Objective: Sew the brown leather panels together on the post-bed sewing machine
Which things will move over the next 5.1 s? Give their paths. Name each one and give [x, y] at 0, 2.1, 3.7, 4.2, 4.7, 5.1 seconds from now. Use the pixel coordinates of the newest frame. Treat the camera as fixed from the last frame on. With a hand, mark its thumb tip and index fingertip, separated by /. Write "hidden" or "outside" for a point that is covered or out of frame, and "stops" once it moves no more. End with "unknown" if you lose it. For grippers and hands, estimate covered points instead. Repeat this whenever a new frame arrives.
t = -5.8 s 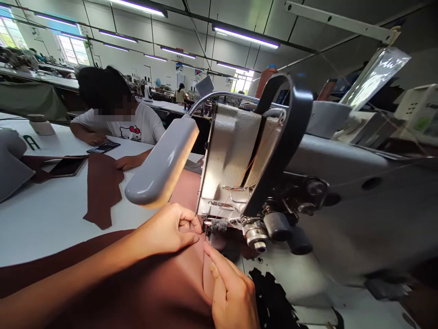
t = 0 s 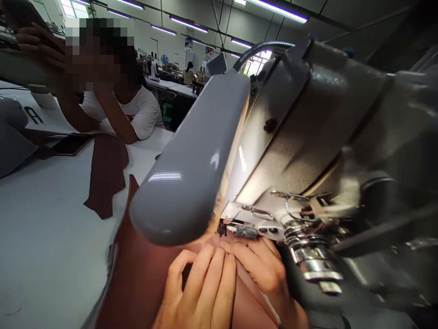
brown leather panel assembly: [161, 270] [161, 254] [155, 250] [164, 237] stops
left hand: [231, 302]/[231, 263] [196, 220]/[216, 237] [201, 213]/[215, 234] [205, 208]/[216, 229] [201, 205]/[215, 224] [206, 209]/[215, 231]

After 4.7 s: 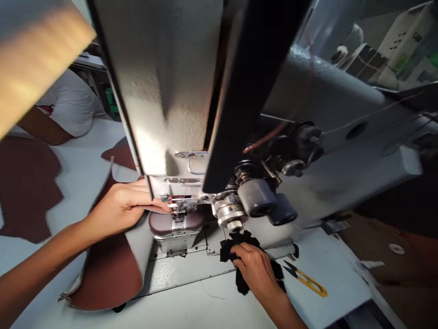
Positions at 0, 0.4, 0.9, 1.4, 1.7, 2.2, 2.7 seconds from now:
brown leather panel assembly: [116, 242] [116, 240] [115, 247] [118, 231] [118, 231] [118, 231] [108, 222]
small black fabric tabs: hidden hidden [232, 253] [212, 267] [209, 275] [208, 273] [210, 249]
left hand: [150, 197]/[169, 211] [154, 200]/[167, 218] [145, 197]/[168, 215] [217, 284]/[216, 268] [209, 273]/[202, 282] [207, 271]/[204, 274] [143, 249]/[164, 224]
right hand: [244, 259]/[231, 255] [240, 257]/[235, 261] [241, 255]/[234, 260] [217, 266]/[221, 270] [218, 274]/[204, 271] [213, 262]/[210, 271] [218, 243]/[212, 245]

